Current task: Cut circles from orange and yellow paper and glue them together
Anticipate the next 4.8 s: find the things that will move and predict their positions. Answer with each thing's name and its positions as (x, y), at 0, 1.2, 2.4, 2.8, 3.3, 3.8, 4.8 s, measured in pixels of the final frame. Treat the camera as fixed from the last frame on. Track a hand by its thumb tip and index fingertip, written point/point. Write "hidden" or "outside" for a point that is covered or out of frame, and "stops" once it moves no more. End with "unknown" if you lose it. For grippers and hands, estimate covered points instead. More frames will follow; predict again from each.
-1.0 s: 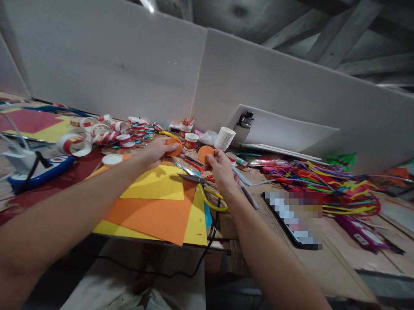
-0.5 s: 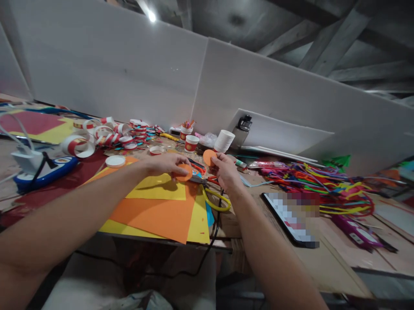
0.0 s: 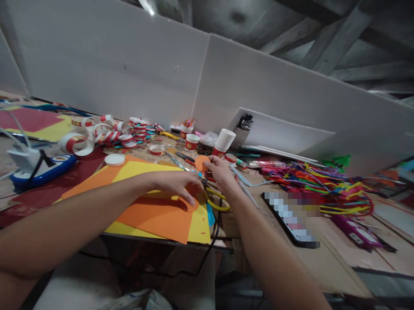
orange paper circle: (202, 163) (190, 173) (192, 170) (194, 164) (207, 157) (211, 153) (195, 157)
small yellow paper sheet: (152, 174) (152, 182) (148, 161) (170, 134) (197, 141) (201, 133) (197, 131)
left hand: (194, 201)/(201, 197) (160, 180)/(159, 168) (152, 146)/(149, 143) (162, 126)/(160, 124) (187, 157)/(192, 154) (187, 151)/(194, 151) (200, 154)/(201, 154)
right hand: (202, 161)/(204, 161) (190, 171)/(191, 171) (189, 168)/(194, 171) (196, 163)/(202, 164) (209, 155)/(210, 157) (212, 151)/(213, 152) (195, 157)/(202, 159)

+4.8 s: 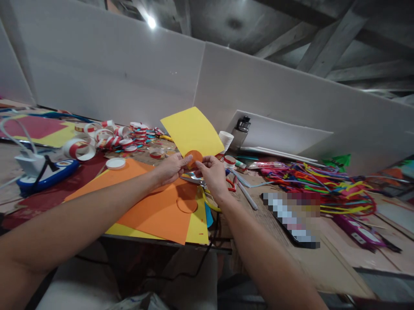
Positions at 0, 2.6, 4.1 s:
orange paper circle: (193, 159) (191, 161) (167, 137)
small yellow paper sheet: (193, 134) (194, 139) (159, 111)
right hand: (193, 159)/(200, 161) (193, 160)/(196, 163) (209, 194)/(201, 178)

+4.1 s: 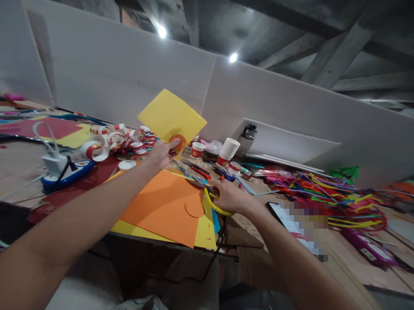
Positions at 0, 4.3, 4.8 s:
orange paper circle: (177, 143) (195, 149) (193, 149)
small yellow paper sheet: (171, 119) (196, 126) (198, 125)
left hand: (182, 140)/(177, 137) (201, 146)/(196, 143) (198, 147)/(196, 138)

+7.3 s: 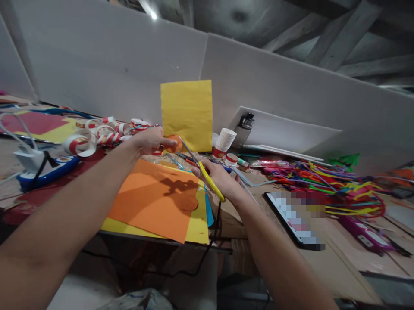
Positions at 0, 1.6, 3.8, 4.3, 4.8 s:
orange paper circle: (173, 144) (200, 152) (188, 141) stops
small yellow paper sheet: (187, 115) (224, 116) (220, 120) (221, 117) (223, 116)
yellow-handled scissors: (202, 169) (226, 153) (206, 161) stops
left hand: (178, 142)/(176, 137) (211, 152)/(207, 150) (197, 141)/(194, 137) stops
right hand: (192, 171)/(197, 173) (208, 151)/(217, 146) (195, 158)/(197, 165) unknown

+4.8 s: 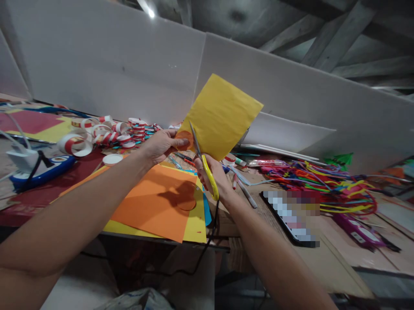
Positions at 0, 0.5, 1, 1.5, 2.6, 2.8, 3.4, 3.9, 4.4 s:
orange paper circle: (184, 140) (182, 140) (178, 142) (174, 145) (190, 160) (197, 155) (195, 156) stops
small yellow paper sheet: (221, 115) (221, 116) (220, 119) (212, 137) (214, 173) stops
yellow-handled scissors: (204, 161) (203, 162) (202, 162) (202, 166) (214, 151) (222, 151) stops
left hand: (192, 142)/(190, 137) (189, 143)/(187, 139) (184, 146)/(186, 142) (180, 149)/(181, 145) (196, 166)/(197, 153) (202, 159)/(198, 156) stops
right hand: (192, 160)/(196, 167) (192, 162)/(199, 170) (191, 163)/(201, 172) (189, 166)/(200, 175) (194, 160)/(205, 150) (203, 155)/(214, 149) stops

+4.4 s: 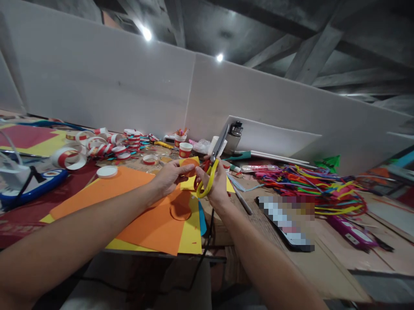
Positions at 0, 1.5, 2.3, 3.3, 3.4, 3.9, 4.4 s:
orange paper circle: (188, 167) (179, 149) (178, 150) (177, 151) (177, 151) (175, 152) (177, 155)
yellow-handled scissors: (214, 161) (197, 173) stops
small yellow paper cutout: (193, 161) (177, 143) (177, 143) (172, 146) (172, 146) (170, 148) (173, 151)
left hand: (197, 166)/(192, 166) (184, 147)/(180, 146) (185, 146)/(179, 145) (184, 149)/(184, 146) (184, 150)/(183, 146) (183, 153)/(182, 148) (186, 156)/(182, 154)
right hand: (195, 166)/(206, 160) (186, 171)/(193, 177) (187, 171)/(194, 178) (187, 172)/(192, 176) (187, 172)/(192, 177) (187, 173)/(195, 179) (188, 173)/(191, 177)

